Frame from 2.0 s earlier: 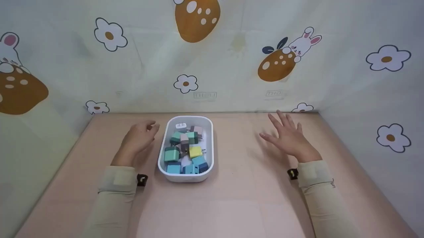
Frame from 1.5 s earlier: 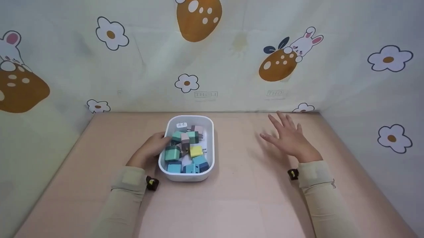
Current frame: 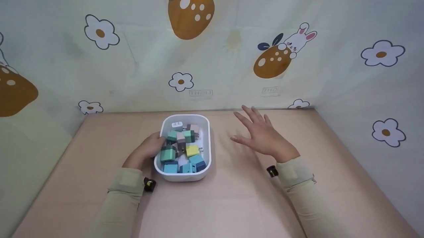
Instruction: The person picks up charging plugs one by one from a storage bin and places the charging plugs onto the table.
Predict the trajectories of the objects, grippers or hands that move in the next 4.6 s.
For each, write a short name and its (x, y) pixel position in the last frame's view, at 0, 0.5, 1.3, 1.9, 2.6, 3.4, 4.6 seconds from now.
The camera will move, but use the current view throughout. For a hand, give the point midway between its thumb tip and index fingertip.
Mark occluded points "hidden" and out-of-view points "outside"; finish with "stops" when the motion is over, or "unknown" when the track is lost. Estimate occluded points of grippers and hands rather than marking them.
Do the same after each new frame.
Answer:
pink charging plug: (181, 138) (181, 138) (180, 136) (184, 143) (186, 142) (213, 120) (223, 128)
right hand: (230, 126) (187, 126) (171, 150) (182, 147) (182, 146) (205, 124) (216, 132)

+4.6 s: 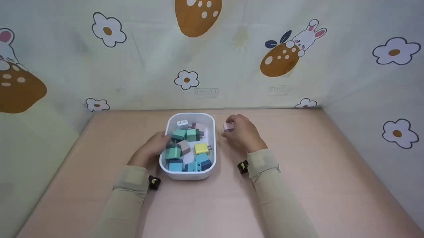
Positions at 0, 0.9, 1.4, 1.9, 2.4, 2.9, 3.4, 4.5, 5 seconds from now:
pink charging plug: (229, 127) (227, 132) (227, 133) (227, 133) (227, 133) (228, 133) (227, 133) hidden (229, 136)
right hand: (221, 130) (222, 136) (222, 136) (221, 136) (222, 137) (223, 136) (223, 136) (201, 126) (180, 145)

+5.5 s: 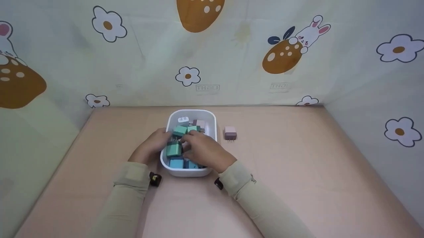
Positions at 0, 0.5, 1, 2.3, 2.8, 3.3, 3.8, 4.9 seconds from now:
yellow charging plug: hidden hidden hidden (191, 140) (203, 130) (224, 119) (237, 118) (241, 128)
right hand: (180, 151) (184, 148) (189, 151) (185, 142) (197, 131) (218, 119) (231, 119) (239, 130)

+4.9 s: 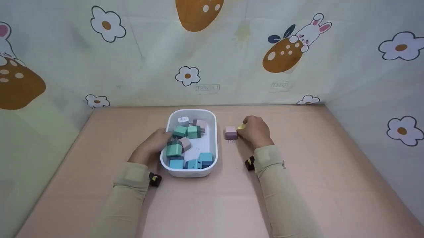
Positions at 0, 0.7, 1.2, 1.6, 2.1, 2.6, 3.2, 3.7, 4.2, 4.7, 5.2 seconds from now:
blue charging plug: (193, 164) (193, 164) (193, 164) (193, 164) (193, 164) (193, 164) (193, 164) (193, 164) (193, 164) (191, 163) (190, 156)
right hand: (239, 130) (241, 130) (240, 129) (241, 125) (236, 118) (221, 119) (194, 133) (184, 146) (180, 157) (188, 168) (184, 162)

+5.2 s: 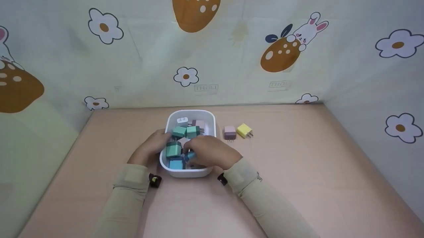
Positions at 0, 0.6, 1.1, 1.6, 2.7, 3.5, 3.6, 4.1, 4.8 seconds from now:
blue charging plug: (190, 156) (195, 146) (207, 135) (220, 130) (232, 125) (238, 127) (238, 127) (241, 128) (248, 127)
right hand: (184, 162) (188, 152) (198, 140) (210, 132) (224, 126) (230, 127) (230, 128) (232, 128) (240, 126)

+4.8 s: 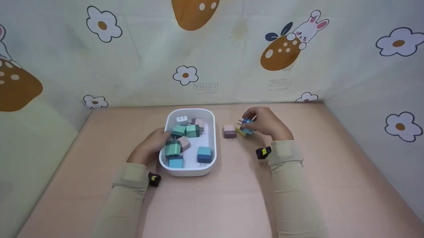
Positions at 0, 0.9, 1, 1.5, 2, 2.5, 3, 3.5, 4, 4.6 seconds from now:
blue charging plug: (248, 126) (261, 128) (261, 129) (262, 131) stops
right hand: (240, 125) (256, 124) (256, 124) (259, 127) (260, 128) (258, 128) (259, 122) (256, 109) (235, 108) (196, 128)

